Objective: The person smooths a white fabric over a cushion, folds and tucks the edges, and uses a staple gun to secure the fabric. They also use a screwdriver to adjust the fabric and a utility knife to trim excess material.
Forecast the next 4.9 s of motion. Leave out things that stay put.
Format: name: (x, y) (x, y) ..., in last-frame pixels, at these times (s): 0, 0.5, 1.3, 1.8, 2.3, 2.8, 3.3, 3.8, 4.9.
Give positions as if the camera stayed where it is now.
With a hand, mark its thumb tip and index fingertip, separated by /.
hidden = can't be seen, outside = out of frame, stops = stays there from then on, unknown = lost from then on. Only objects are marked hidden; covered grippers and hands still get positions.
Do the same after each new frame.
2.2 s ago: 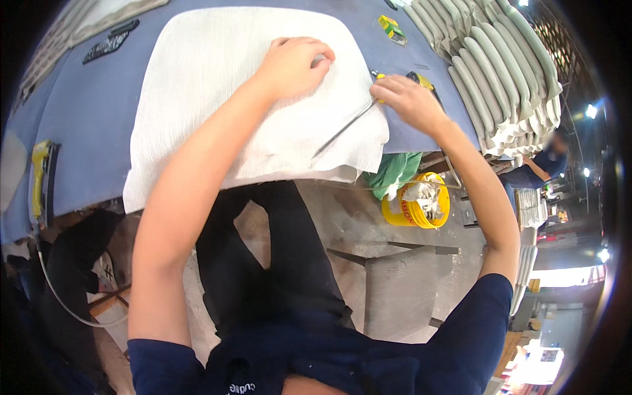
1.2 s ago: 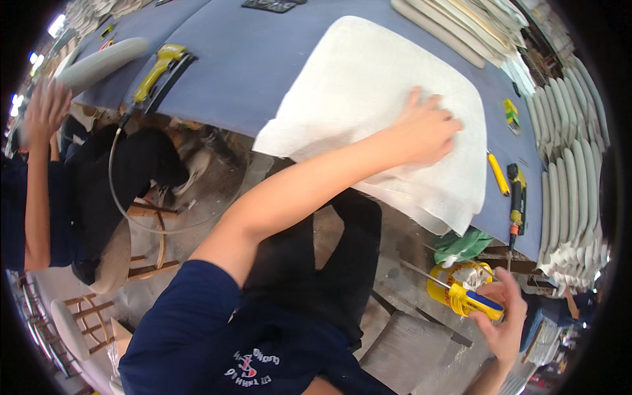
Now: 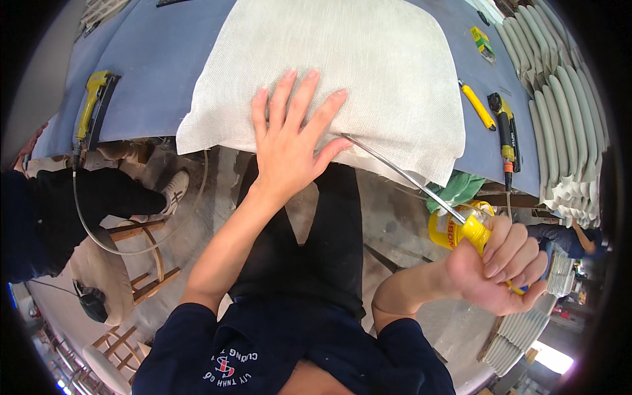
yellow and blue screwdriver: (466, 224) (427, 251) (489, 143) (476, 124) (482, 150) (491, 87) (537, 197) (480, 87) (467, 92)
left hand: (345, 142)/(342, 97) (345, 142)/(338, 100) (328, 130)/(338, 100) (324, 131)/(338, 101) (320, 132)/(334, 103) (319, 134)/(333, 101) (317, 135)/(329, 102) (309, 155)/(322, 115) outside/(492, 377)
right hand: (548, 285)/(520, 282) (512, 341)/(487, 317) unknown

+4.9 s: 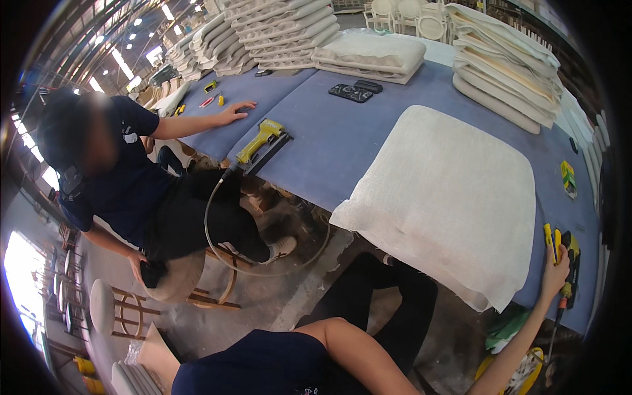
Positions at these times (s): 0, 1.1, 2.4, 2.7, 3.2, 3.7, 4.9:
cushion covered in white fabric: (449, 202) (449, 202) (457, 199) (457, 200) (459, 201) (456, 202) (462, 202)
right hand: (554, 248)/(564, 246) (470, 323)/(465, 305) (500, 290)/(471, 309) (502, 287)/(476, 317) (486, 301)/(471, 323) (483, 301)/(468, 317) (494, 318)/(493, 324)

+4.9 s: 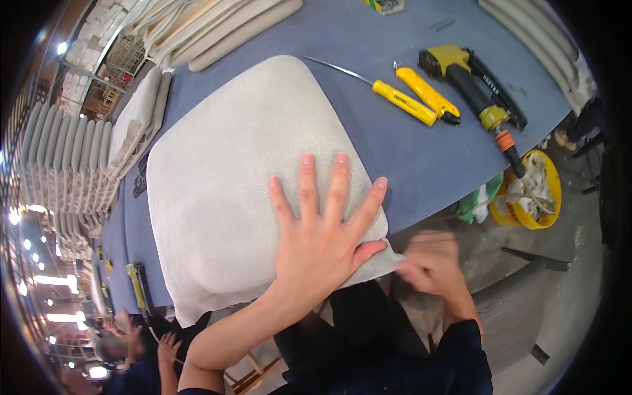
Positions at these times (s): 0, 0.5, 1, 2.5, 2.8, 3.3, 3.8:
yellow and black pneumatic staple gun: (472, 87) (466, 71) (425, 309) (377, 295) (399, 285) (442, 364) outside
left hand: (381, 249)/(381, 182) (389, 229)/(394, 176) (365, 227)/(386, 179) (352, 228)/(385, 184) (350, 227)/(384, 181) (374, 209)/(384, 166) (317, 310)/(322, 296)
right hand: (398, 262)/(409, 262) (477, 91)/(475, 51) (391, 308)/(400, 287) (357, 300)/(371, 279) (382, 288)/(381, 273) (422, 356)/(435, 347) outside

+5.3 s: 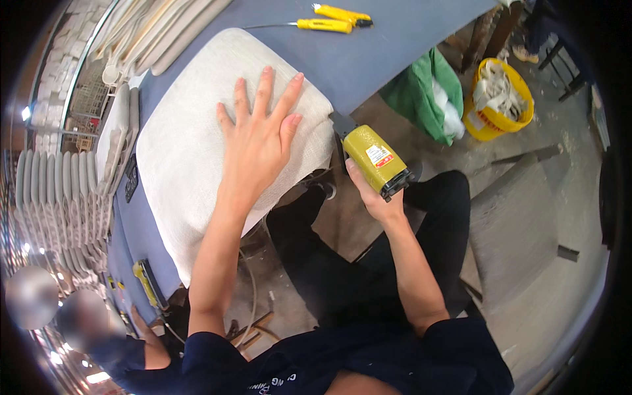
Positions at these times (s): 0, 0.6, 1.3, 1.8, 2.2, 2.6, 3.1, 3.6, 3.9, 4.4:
yellow and black pneumatic staple gun: (371, 158) (346, 180) (338, 159) (342, 185) (326, 192) (315, 190) (405, 203) (360, 137) (364, 154) (347, 175)
left hand: (295, 118)/(300, 83) (292, 140)/(315, 96) (269, 80)/(271, 51) (288, 143)/(294, 101) (279, 158)/(296, 107) (277, 170)/(287, 109) (295, 157)/(298, 151) (273, 83)/(267, 55) (298, 133)/(299, 93) (296, 147)/(313, 102)
right hand: (347, 168)/(350, 156) (332, 190)/(337, 169) (325, 180)/(340, 148) (324, 191)/(329, 172) (316, 204)/(323, 185) (317, 215)/(325, 176) (376, 210)/(382, 195) (344, 161)/(358, 127) (344, 170)/(350, 148) (336, 185)/(336, 167)

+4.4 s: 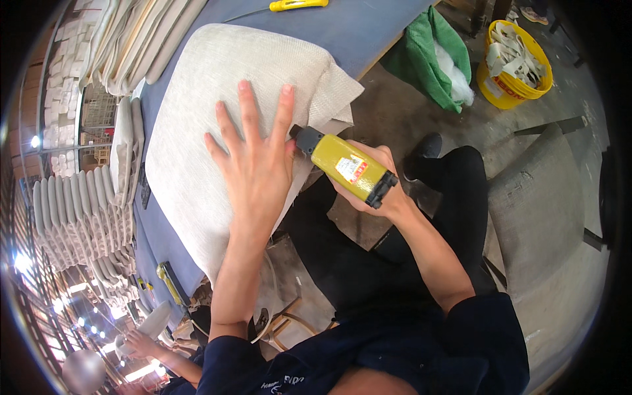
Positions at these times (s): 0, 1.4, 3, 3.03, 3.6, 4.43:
yellow and black pneumatic staple gun: (346, 166) (334, 191) (333, 202) (331, 203) (322, 194) (309, 228)
left hand: (286, 142)/(292, 92) (273, 156)/(287, 115) (272, 175)/(278, 131) (272, 176)/(278, 130) (228, 155)/(213, 112) (254, 200)/(257, 159)
right hand: (335, 177)/(332, 158) (320, 204)/(322, 180) (317, 214)/(317, 198) (316, 216)/(316, 200) (310, 220)/(310, 193) (300, 237)/(301, 221)

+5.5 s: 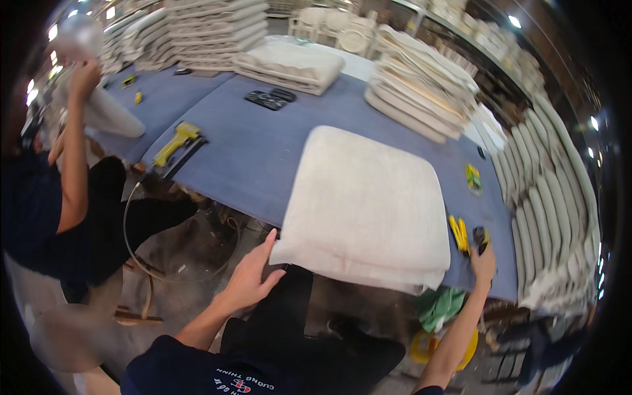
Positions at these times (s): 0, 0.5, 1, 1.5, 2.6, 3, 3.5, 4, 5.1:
yellow and black pneumatic staple gun: (481, 240) (476, 243) (476, 243) (476, 243) (476, 243) (476, 243) (476, 243) (476, 243) (407, 330)
cushion covered in white fabric: (365, 205) (377, 207) (379, 215) (377, 212) (380, 222) (379, 222) (373, 210) (371, 217) (372, 233)
left hand: (280, 274)/(272, 231) (327, 259)/(312, 211) (318, 274)/(317, 276) (311, 280)/(303, 286) (316, 303)/(313, 297) (313, 272)/(332, 248) (319, 278)/(358, 251) (318, 283)/(354, 253) (326, 277)/(356, 251)
right hand: (473, 249)/(483, 244) (483, 238)/(484, 231) (341, 269)/(342, 234) (348, 264)/(342, 244) (315, 275)/(324, 272) (322, 283)/(329, 276) (330, 286)/(337, 273) (426, 288)/(423, 285) (384, 334)/(384, 333)

